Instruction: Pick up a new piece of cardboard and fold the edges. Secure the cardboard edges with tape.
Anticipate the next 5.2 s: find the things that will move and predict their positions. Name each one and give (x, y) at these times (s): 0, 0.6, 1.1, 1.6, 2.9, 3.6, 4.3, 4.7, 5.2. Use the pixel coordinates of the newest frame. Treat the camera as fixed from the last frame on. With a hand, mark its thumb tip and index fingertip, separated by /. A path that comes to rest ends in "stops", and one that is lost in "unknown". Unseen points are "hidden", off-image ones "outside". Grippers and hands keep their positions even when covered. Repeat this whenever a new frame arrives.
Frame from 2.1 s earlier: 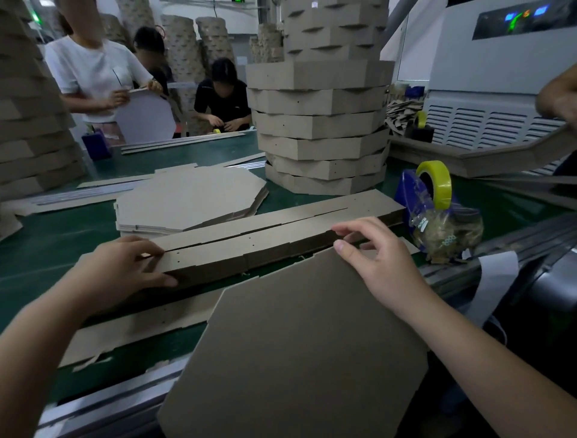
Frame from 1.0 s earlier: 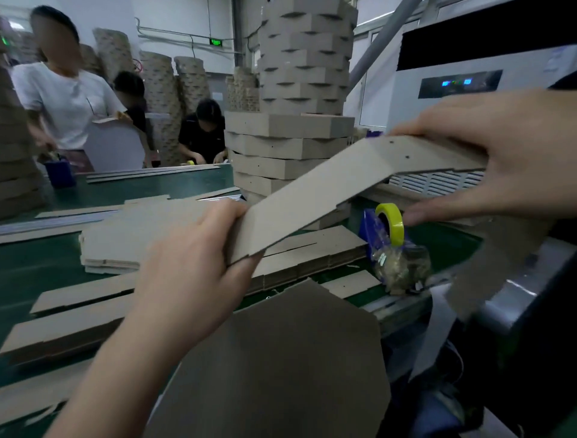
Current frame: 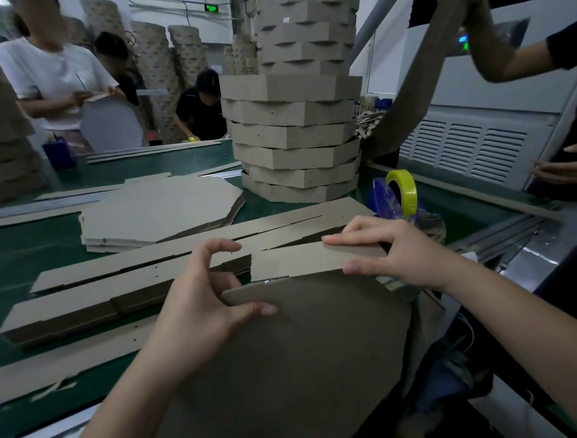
octagonal cardboard panel: (293, 357) (294, 363) (302, 368) (319, 366) (318, 359) (315, 359) (316, 361) (321, 377) (331, 377)
creased cardboard strip: (329, 257) (285, 272) (311, 276) (323, 280) (340, 270) (337, 268) (342, 269) (347, 267) (352, 269)
piece of clear tape: hidden hidden hidden hidden (423, 201) (397, 230) (329, 288) (330, 288) hidden
left hand: (277, 317)/(245, 247) (289, 310)/(238, 235) (309, 294)/(320, 271) (312, 300)/(329, 272) (310, 289)/(327, 263) (312, 288)/(316, 280) (318, 296)/(317, 273) (336, 285)/(330, 289) (338, 303)/(329, 283)
right hand: (344, 270)/(322, 242) (321, 281)/(295, 254) (319, 284)/(294, 263) (326, 273)/(303, 262) (423, 200)/(430, 203) (394, 232)/(399, 238) (329, 281)/(330, 308) (331, 299)/(324, 305) (382, 268)/(380, 246)

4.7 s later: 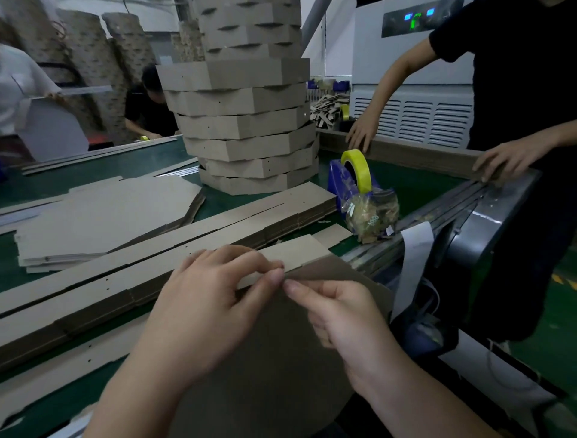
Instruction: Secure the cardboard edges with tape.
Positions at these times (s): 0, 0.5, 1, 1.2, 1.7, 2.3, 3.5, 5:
octagonal cardboard panel: (275, 366) (287, 363) (286, 356) (294, 349) (314, 359) (302, 358) (291, 351) (276, 372)
creased cardboard strip: (298, 253) (305, 253) (296, 259) (319, 249) (301, 266) (315, 258) (321, 254) (322, 260)
piece of clear tape: hidden hidden hidden hidden hidden hidden (395, 228) (308, 279)
left hand: (284, 272)/(284, 277) (293, 290)/(284, 271) (315, 282)/(309, 246) (294, 289)/(289, 237) (273, 328)/(260, 262) (315, 290)/(325, 269) (298, 275)/(306, 266) (301, 294)/(312, 266)
right hand: (286, 286)/(279, 293) (334, 249)/(331, 227) (321, 249)/(309, 273) (337, 233)/(339, 256) (341, 241)/(336, 250) (321, 253)/(322, 261) (401, 222)/(412, 235) (343, 288)/(309, 281)

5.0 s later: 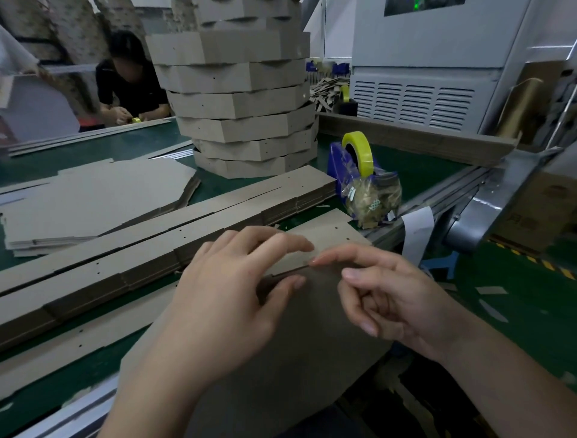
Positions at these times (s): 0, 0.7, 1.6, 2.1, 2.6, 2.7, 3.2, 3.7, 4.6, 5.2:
octagonal cardboard panel: (275, 357) (286, 356) (278, 350) (285, 333) (340, 337) (326, 342) (306, 340) (297, 337) (289, 353) (291, 358)
creased cardboard strip: (325, 242) (331, 244) (309, 243) (340, 232) (369, 233) (353, 244) (332, 235) (327, 231) (324, 230) (317, 235)
piece of clear tape: (309, 262) (317, 275) hidden hidden hidden hidden hidden hidden hidden hidden
piece of clear tape: hidden hidden hidden hidden hidden hidden hidden (385, 156) (312, 250) (313, 261)
left hand: (302, 278)/(313, 248) (305, 281)/(326, 254) (285, 314)/(278, 265) (315, 267)/(317, 222) (362, 278)/(371, 231) (347, 286)/(369, 241) (322, 262)/(326, 241) (314, 255)/(317, 238) (301, 266)/(302, 243) (321, 244)/(299, 259)
right hand: (346, 271)/(310, 264) (330, 299)/(307, 304) (361, 217)/(346, 214) (371, 221)/(360, 235) (396, 187)/(382, 211) (373, 203)/(372, 228) (379, 161)/(380, 175) (393, 165)/(386, 164) (317, 246)/(311, 264) (304, 268)/(304, 297)

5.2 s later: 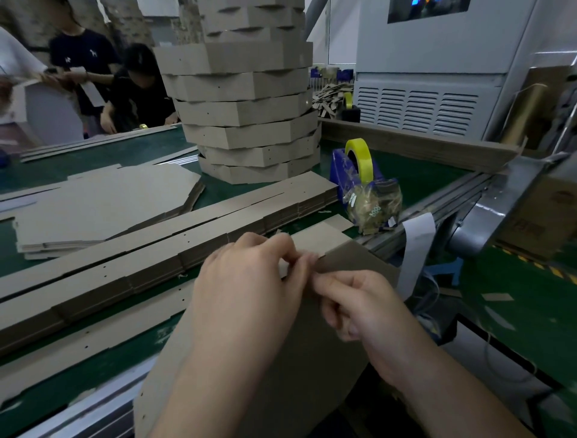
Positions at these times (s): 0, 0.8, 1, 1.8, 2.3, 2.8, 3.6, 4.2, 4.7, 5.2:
octagonal cardboard panel: (288, 361) (307, 359) (322, 345) (292, 338) (291, 341) (290, 345) (278, 361) (267, 365) (235, 361) (228, 346)
creased cardboard strip: (316, 241) (191, 315) (367, 241) (324, 240) (328, 237) (327, 237) (319, 241) (307, 241) (118, 357) (68, 395)
creased cardboard strip: (171, 226) (171, 226) (171, 226) (171, 226) (171, 226) (171, 226) (171, 226) (171, 226) (171, 226) (143, 236)
piece of clear tape: hidden hidden hidden hidden (398, 200) (359, 197) (322, 254) (303, 267) hidden hidden
left hand: (319, 250)/(298, 264) (363, 264)/(358, 207) (356, 277)/(351, 244) (315, 263)/(319, 253) (309, 260)/(320, 240) (311, 258)/(317, 245) (300, 274)/(298, 264) (309, 249)/(299, 253) (272, 257)/(257, 254) (244, 268)/(229, 268)
right hand: (303, 273)/(302, 302) (381, 245)/(363, 244) (401, 229)/(382, 221) (374, 179)/(381, 183) (396, 191)/(404, 197) (363, 190)/(363, 202) (327, 249)/(328, 279) (307, 277)/(298, 293) (304, 188)/(303, 220) (145, 236)/(155, 223)

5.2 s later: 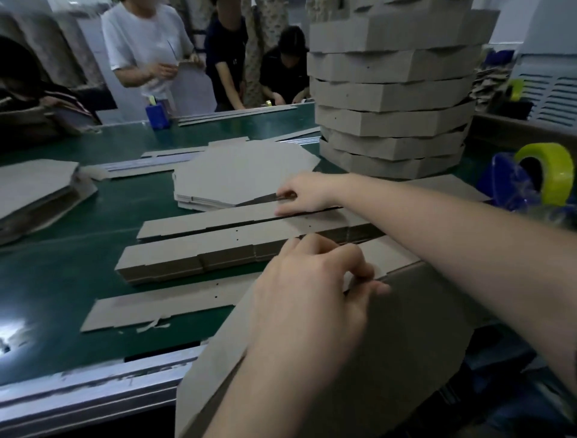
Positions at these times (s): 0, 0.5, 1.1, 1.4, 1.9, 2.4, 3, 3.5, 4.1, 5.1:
octagonal cardboard panel: (365, 361) (371, 360) (358, 374) (367, 408) outside outside outside outside outside outside
creased cardboard strip: (221, 348) (220, 343) (237, 316) (239, 331) (563, 345) (452, 324) (432, 329) (453, 327) hidden hidden
creased cardboard strip: (270, 210) (270, 199) (339, 14) outside hidden hidden outside outside outside outside
left hand: (397, 281)/(377, 275) (406, 270)/(378, 250) (402, 285)/(398, 249) (439, 311)/(416, 268) outside/(567, 330) (501, 386)/(465, 311) (470, 392)/(440, 318) (534, 381)/(562, 341) (543, 371)/(562, 344) (519, 384)/(527, 333)
right hand: (271, 210)/(278, 199) (269, 205)/(276, 192) (343, 43)/outside outside outside outside outside outside outside/(527, 291) outside/(528, 289)

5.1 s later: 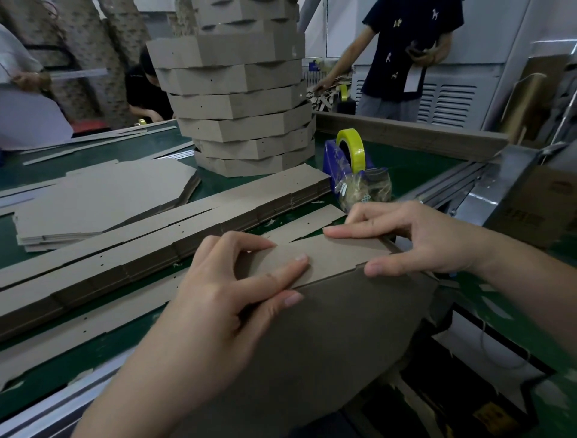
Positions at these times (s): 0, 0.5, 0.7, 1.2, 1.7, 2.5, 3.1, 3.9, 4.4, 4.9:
octagonal cardboard panel: (302, 352) (304, 340) (304, 333) (302, 328) (296, 324) (284, 341) (288, 345) (304, 330) (311, 323) (302, 317)
creased cardboard strip: (334, 256) (335, 250) (334, 243) (335, 237) (326, 233) (320, 235) (324, 234) (326, 233) (328, 232) (314, 228)
piece of clear tape: hidden hidden hidden hidden (380, 173) (305, 252) (310, 261) hidden hidden hidden
left hand: (292, 291)/(307, 258) (312, 268)/(323, 252) (310, 267)/(321, 250) (308, 259)/(319, 244) (300, 256)/(311, 240) (294, 262)/(300, 251) (302, 257)/(316, 254) (322, 284)/(292, 256) (310, 283)/(292, 259) (299, 273)/(278, 239)
right hand: (360, 267)/(323, 231) (355, 242)/(318, 236) (366, 163)/(349, 178) (361, 170)/(369, 172) (381, 171)/(383, 177) (309, 255)/(305, 274) (309, 269)/(303, 275) (383, 144)/(380, 155) (366, 160)/(367, 161) (390, 187)/(388, 193)

